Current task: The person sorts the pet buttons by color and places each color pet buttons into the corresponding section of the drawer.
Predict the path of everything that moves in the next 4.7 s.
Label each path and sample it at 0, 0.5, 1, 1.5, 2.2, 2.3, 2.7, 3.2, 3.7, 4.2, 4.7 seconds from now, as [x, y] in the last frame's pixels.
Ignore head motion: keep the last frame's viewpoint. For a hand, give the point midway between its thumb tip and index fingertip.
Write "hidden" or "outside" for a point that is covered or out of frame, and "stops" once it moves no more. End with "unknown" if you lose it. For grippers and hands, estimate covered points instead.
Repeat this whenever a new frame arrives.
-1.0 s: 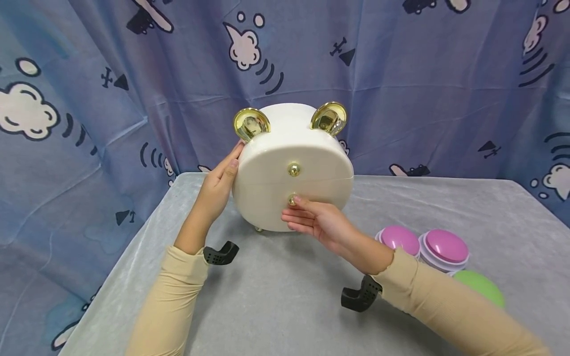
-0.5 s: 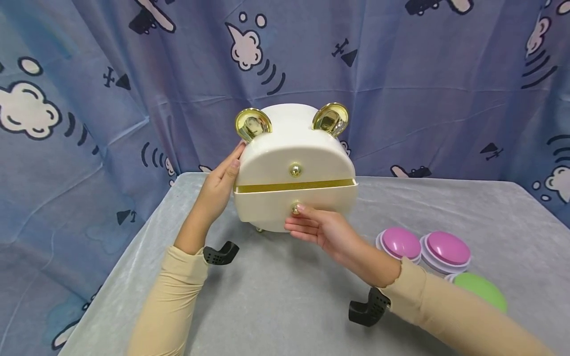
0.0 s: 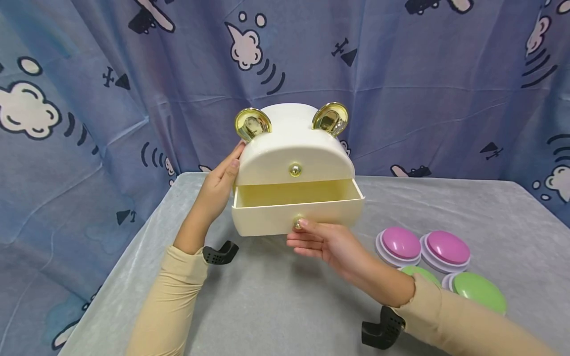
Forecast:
cream middle drawer with gold knob: [297, 212] [298, 218] [300, 225] [301, 229] [300, 236] stops
right hand: [304, 227] [307, 239] [309, 251] [310, 259] [309, 274] [309, 275] [310, 278] [333, 302] [420, 243] [427, 228] [426, 225]

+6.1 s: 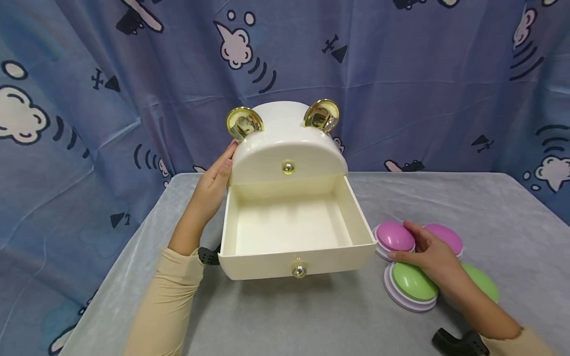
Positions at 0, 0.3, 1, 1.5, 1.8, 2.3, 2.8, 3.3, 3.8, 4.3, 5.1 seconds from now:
pink pet button: [394, 238] [394, 239] [393, 239] [393, 238] [393, 238] [394, 236] [399, 228] [405, 201] [396, 180] [360, 181] [305, 199]
right hand: [404, 235] [404, 234] [403, 236] [401, 235] [400, 235] [404, 232] [410, 221] [417, 197] [407, 177] [372, 179] [316, 195]

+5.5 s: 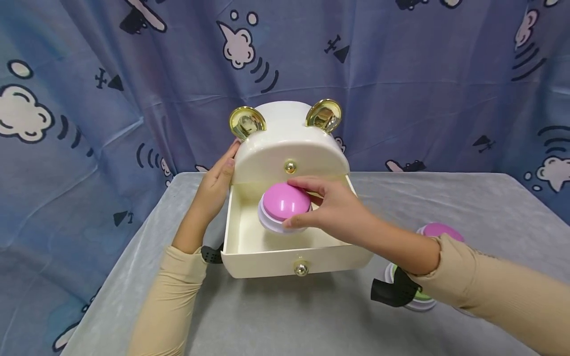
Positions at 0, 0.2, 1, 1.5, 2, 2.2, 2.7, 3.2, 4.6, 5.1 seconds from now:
pink pet button: [284, 207] [275, 213] [261, 226] [260, 229] stops
right hand: [295, 203] [286, 208] [269, 222] [269, 226] [271, 225] [277, 220] [322, 198] [391, 189] unknown

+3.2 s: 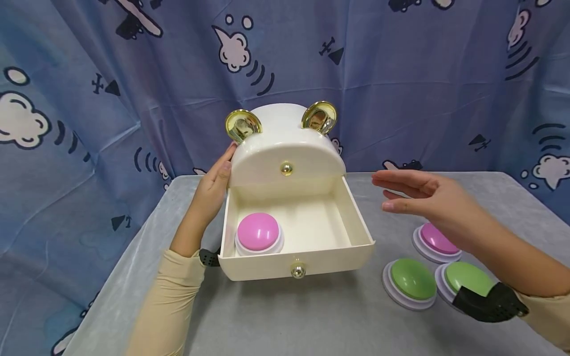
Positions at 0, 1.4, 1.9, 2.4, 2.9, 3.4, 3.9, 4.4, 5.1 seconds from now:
pink pet button: [436, 242] [436, 242] [436, 242] [436, 240] [437, 230] [419, 193] [379, 183] [343, 191] [314, 209]

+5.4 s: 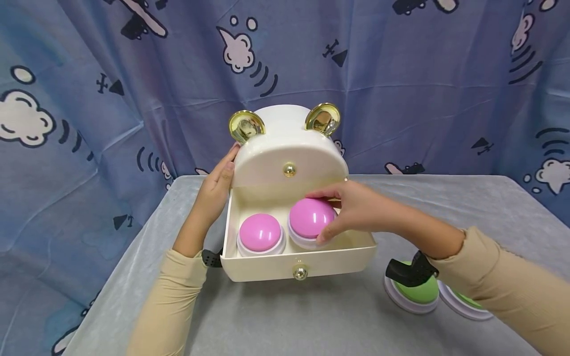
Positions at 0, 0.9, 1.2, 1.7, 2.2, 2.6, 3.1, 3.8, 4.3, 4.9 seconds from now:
cream middle drawer with gold knob: [297, 252] [297, 252] [297, 252] [297, 252] [297, 252] [297, 252] [297, 252] [296, 258] [295, 252] [293, 231]
right hand: [318, 219] [313, 229] [314, 230] [319, 230] [315, 213] [318, 264] [314, 291] [307, 281] [305, 270] [301, 249]

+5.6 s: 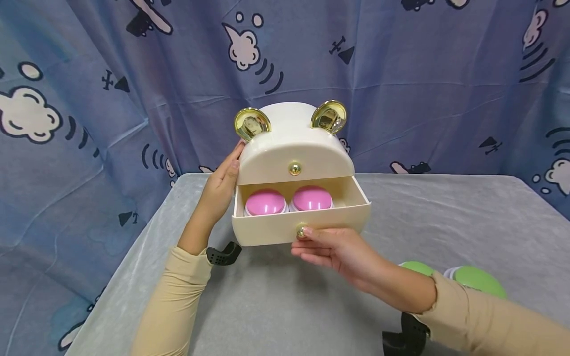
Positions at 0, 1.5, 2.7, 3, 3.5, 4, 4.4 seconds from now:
cream middle drawer with gold knob: [299, 222] [295, 201] [295, 196] stops
right hand: [307, 236] [303, 211] [306, 227] [301, 231] [301, 225] [301, 227] [303, 244]

